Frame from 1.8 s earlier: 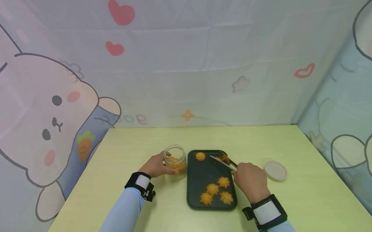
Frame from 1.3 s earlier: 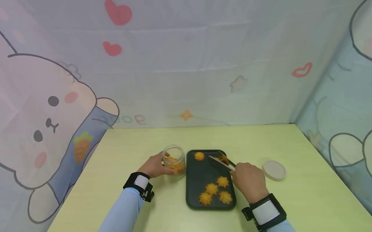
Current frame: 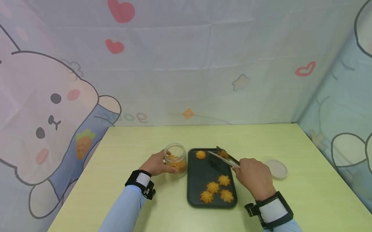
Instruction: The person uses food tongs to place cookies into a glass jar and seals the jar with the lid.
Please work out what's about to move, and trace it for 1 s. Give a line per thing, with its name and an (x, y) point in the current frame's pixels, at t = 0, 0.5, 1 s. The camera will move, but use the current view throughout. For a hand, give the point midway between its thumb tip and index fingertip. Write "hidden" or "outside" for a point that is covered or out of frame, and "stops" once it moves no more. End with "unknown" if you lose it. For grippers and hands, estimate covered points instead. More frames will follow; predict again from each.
metal food tongs: (226, 157) (222, 153) (214, 146)
orange swirl cookie: (221, 154) (217, 148) (208, 142)
right hand: (239, 167) (237, 163) (231, 158)

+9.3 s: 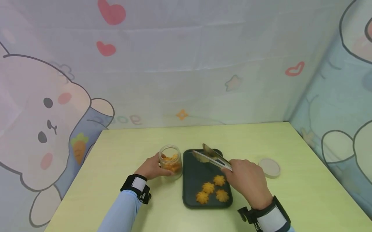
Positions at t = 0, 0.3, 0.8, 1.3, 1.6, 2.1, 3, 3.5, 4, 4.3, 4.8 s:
metal food tongs: hidden (220, 166) (227, 172) (230, 179) (230, 179) (226, 175) (225, 175) (225, 175) (224, 169) (221, 160) (203, 146)
orange swirl cookie: (219, 180) (219, 180) (219, 180) (219, 180) (219, 180) (218, 175) (216, 172) (215, 169) (214, 163) (210, 154) (192, 141)

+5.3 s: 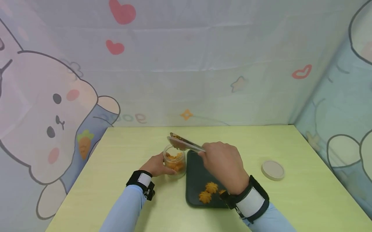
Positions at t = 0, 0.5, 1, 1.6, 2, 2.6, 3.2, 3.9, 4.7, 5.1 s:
metal food tongs: (188, 144) (190, 146) (196, 147) (210, 154) (218, 166) (223, 177) (225, 185) (224, 183) (224, 177) (222, 167)
orange swirl cookie: (212, 188) (212, 188) (212, 188) (212, 188) (212, 188) (212, 188) (212, 188) (212, 182) (212, 175) (209, 161)
right hand: (208, 155) (209, 155) (215, 158) (227, 166) (232, 175) (235, 184) (238, 190) (237, 189) (236, 185) (235, 175)

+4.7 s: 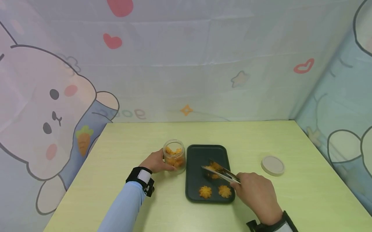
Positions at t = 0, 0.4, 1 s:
metal food tongs: (224, 173) (222, 163) (210, 146)
orange swirl cookie: (212, 171) (209, 157) (197, 142)
right hand: (236, 181) (236, 172) (228, 159)

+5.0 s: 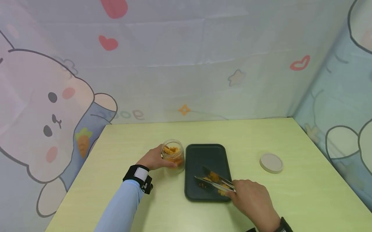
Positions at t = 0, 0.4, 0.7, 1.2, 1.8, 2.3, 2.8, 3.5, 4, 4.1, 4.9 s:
metal food tongs: (218, 182) (217, 183) (217, 182) (220, 175) (215, 156) (199, 141) (186, 139) (201, 141) (212, 152) (214, 154) (227, 178)
orange swirl cookie: (205, 182) (204, 180) (204, 178) (206, 170) (201, 152) (187, 137) (174, 146) stops
right hand: (232, 190) (233, 190) (233, 189) (234, 182) (232, 167) (219, 154) (207, 150) (220, 154) (229, 163) (230, 165) (240, 185)

